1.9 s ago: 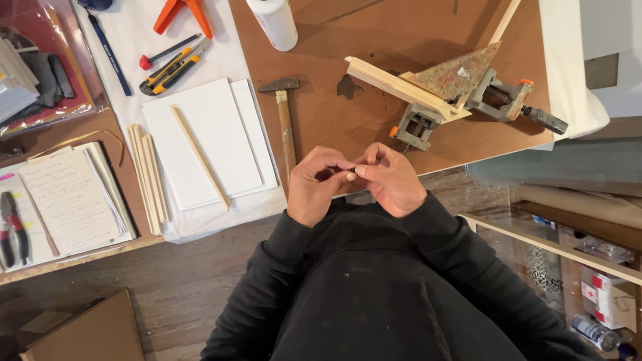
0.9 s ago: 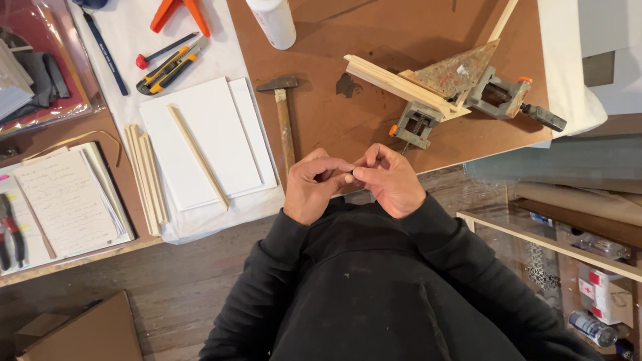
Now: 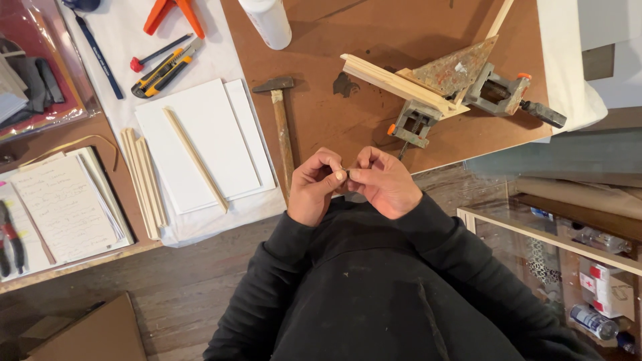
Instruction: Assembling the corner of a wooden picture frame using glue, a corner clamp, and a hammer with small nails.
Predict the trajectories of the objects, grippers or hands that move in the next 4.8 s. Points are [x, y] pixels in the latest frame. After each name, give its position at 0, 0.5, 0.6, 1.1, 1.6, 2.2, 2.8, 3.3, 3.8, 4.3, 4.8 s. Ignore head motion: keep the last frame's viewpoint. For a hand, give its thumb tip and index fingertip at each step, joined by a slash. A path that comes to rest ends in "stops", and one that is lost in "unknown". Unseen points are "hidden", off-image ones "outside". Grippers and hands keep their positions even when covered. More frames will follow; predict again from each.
small metal nail stack: [346, 173] [345, 173] [347, 171] [348, 172] [349, 174] [367, 161] [381, 159] [381, 170] [372, 146] [306, 82] [292, 48]
tiny frame nail: hidden hidden hidden hidden hidden hidden hidden hidden hidden [317, 190] [287, 193]
left hand: [343, 173]/[336, 173] [321, 172]/[326, 160] [339, 183]/[344, 164] [342, 178]/[344, 170] [345, 178]/[339, 175] [360, 175]/[366, 159] [378, 161]/[376, 158] [373, 2]/[365, 3] [326, 80]/[320, 82] [314, 190]/[308, 190] [286, 194]/[277, 197]
right hand: [357, 171]/[366, 167] [355, 174]/[365, 167] [356, 172]/[364, 165] [354, 174]/[363, 165] [358, 173]/[367, 167] [372, 166]/[381, 160] [390, 158]/[400, 150] [387, 168]/[395, 161] [380, 152]/[375, 148] [307, 98]/[310, 88] [291, 138]/[290, 125]

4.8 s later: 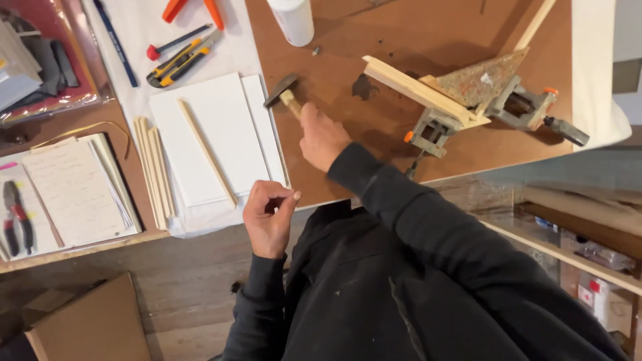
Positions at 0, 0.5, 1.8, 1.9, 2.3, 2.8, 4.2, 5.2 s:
wooden-handled hammer: [301, 117] [417, 183] [523, 207] [515, 208] [500, 210] [521, 194] [518, 194] [534, 172]
tiny frame nail: [298, 194] [383, 195] [490, 104] [490, 103] [488, 104] [487, 105] [488, 116] [488, 116]
left hand: [297, 194]/[288, 197] [378, 197]/[378, 192] [473, 109]/[470, 113] [472, 110]/[469, 114] [469, 110]/[468, 115] [469, 111]/[466, 116] [476, 94]/[485, 62] [474, 85]/[510, 54]
right hand: [305, 135]/[305, 121] [385, 200]/[382, 199] [495, 208]/[488, 216] [487, 214]/[482, 221] [473, 216]/[469, 222] [489, 205]/[485, 205] [481, 230]/[484, 228] [480, 224]/[501, 200]

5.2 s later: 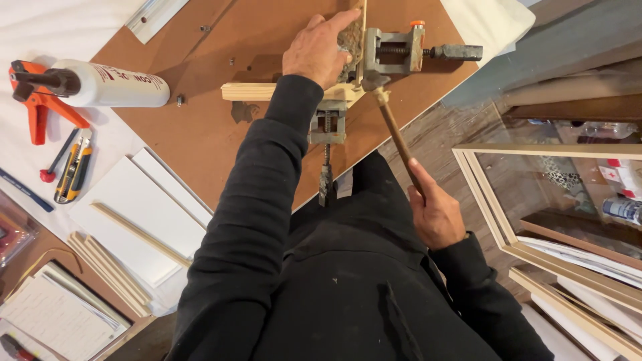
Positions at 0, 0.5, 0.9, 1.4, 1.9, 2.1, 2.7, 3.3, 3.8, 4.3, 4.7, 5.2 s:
wooden-handled hammer: [397, 137] [394, 131] [389, 127] [405, 130] [403, 137] [397, 127] [350, 173] [216, 186] stops
gray metal corner clamp: [365, 76] [365, 76] [365, 76] [365, 76] [365, 76] [365, 76] [365, 76] [365, 76] [365, 76] [363, 130] [354, 126] [358, 119]
paint-stained triangular plate: [351, 42] [351, 42] [351, 42] [351, 42] [351, 42] [351, 42] [351, 42] [351, 42] [351, 42] [351, 42] [340, 107] [342, 102]
L-shaped wooden frame corner: [266, 90] [266, 90] [266, 90] [266, 90] [266, 90] [266, 90] [266, 90] [266, 90] [266, 90] [300, 126] [291, 130] [295, 127]
mitered wooden spacer block: [261, 98] [261, 98] [261, 98] [261, 98] [261, 98] [261, 98] [261, 98] [261, 98] [261, 98] [297, 132] [291, 138] [295, 135]
left hand: [343, 56]/[353, 10] [343, 58]/[352, 10] [340, 60]/[351, 12] [338, 57]/[349, 8] [338, 58]/[349, 9] [337, 57]/[348, 10] [276, 176]/[283, 178] [244, 240]/[246, 247] [297, 205]/[291, 190] [331, 200]/[315, 208] [323, 210]/[324, 202] [348, 222]/[328, 212]
right hand: [411, 189]/[415, 158] [411, 182]/[412, 154] [406, 182]/[408, 155] [414, 188]/[420, 163] [409, 185]/[416, 165] [411, 180]/[415, 155] [381, 204]/[381, 176] [265, 225]/[265, 205] [451, 63]/[470, 38] [441, 138]/[453, 136] [432, 118]/[447, 113] [458, 98]/[458, 93]

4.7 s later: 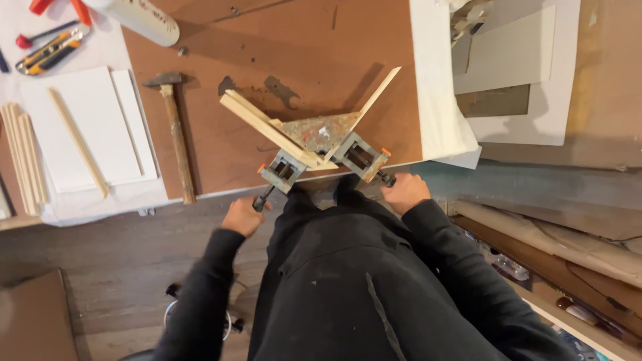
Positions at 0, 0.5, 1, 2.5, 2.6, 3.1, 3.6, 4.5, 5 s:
gray metal corner clamp: [323, 155] [328, 152] [326, 141] [316, 144] [316, 144] [319, 138] [320, 139] [318, 132] [316, 135]
paint-stained triangular plate: [320, 132] [324, 129] [323, 116] [316, 116] [316, 116] [316, 116] [316, 115] [303, 72] [303, 72]
L-shaped wooden frame corner: [272, 126] [275, 127] [275, 115] [267, 114] [267, 114] [267, 114] [267, 114] [271, 114] [331, 38]
left hand: [257, 206]/[262, 201] [271, 227]/[260, 209] [241, 200]/[254, 206] [289, 206]/[306, 183] [288, 188]/[289, 169] [305, 157]/[274, 132] [304, 158]/[276, 135] [301, 160]/[274, 137] [302, 168]/[266, 138]
right hand: [382, 186]/[395, 188] [407, 181]/[410, 179] [419, 166]/[412, 173] [340, 171]/[330, 175] [366, 147]/[362, 147] [338, 147]/[354, 115] [333, 149]/[347, 98] [368, 101]/[355, 95] [396, 75]/[386, 70]

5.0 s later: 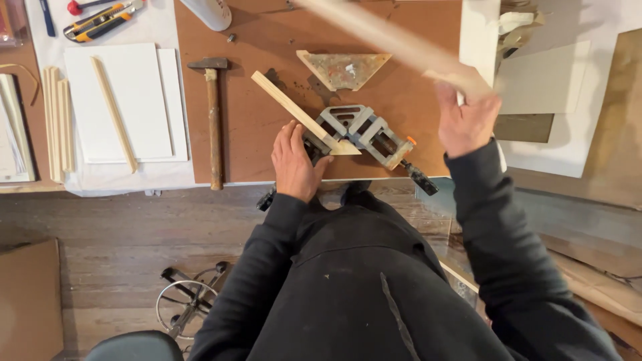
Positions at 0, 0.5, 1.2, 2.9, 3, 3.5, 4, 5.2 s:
L-shaped wooden frame corner: [386, 35] [282, 76] [275, 98] [440, 233] [428, 228] [288, 173] [176, 136] [192, 116]
left hand: [328, 162]/[299, 128] [350, 165]/[348, 139] [351, 184]/[351, 165] [329, 309]/[318, 284] [327, 293]/[320, 268] [289, 263]/[282, 238] [223, 274]/[219, 268] [280, 148]/[283, 135]
right hand: [443, 79]/[434, 72] [344, 183]/[336, 176] [374, 142]/[373, 133] [504, 322]/[493, 321] unknown

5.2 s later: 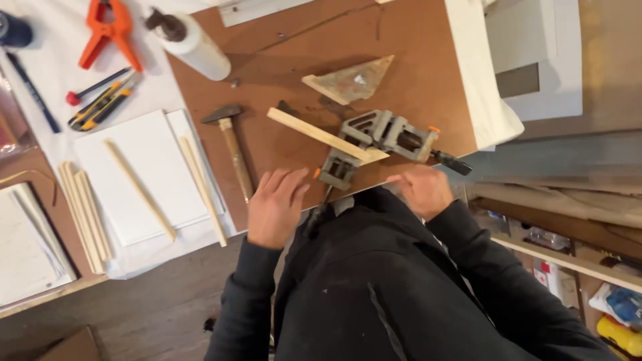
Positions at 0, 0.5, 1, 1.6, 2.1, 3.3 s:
gray metal corner clamp: [365, 138] [368, 128] [369, 126] [370, 130] [369, 127] [376, 121]
mitered wooden spacer block: [323, 136] [305, 123] [300, 120] [298, 124] [297, 124] [312, 143]
left hand: [302, 183]/[301, 170] [341, 154]/[352, 139] [343, 158]/[346, 139] [345, 159]/[346, 140] [346, 156]/[346, 138] [365, 159]/[357, 138]
right hand: [391, 182]/[400, 185] [381, 162]/[370, 142] [384, 192]/[391, 179] [372, 200]/[382, 181] [407, 165]/[412, 166] unknown

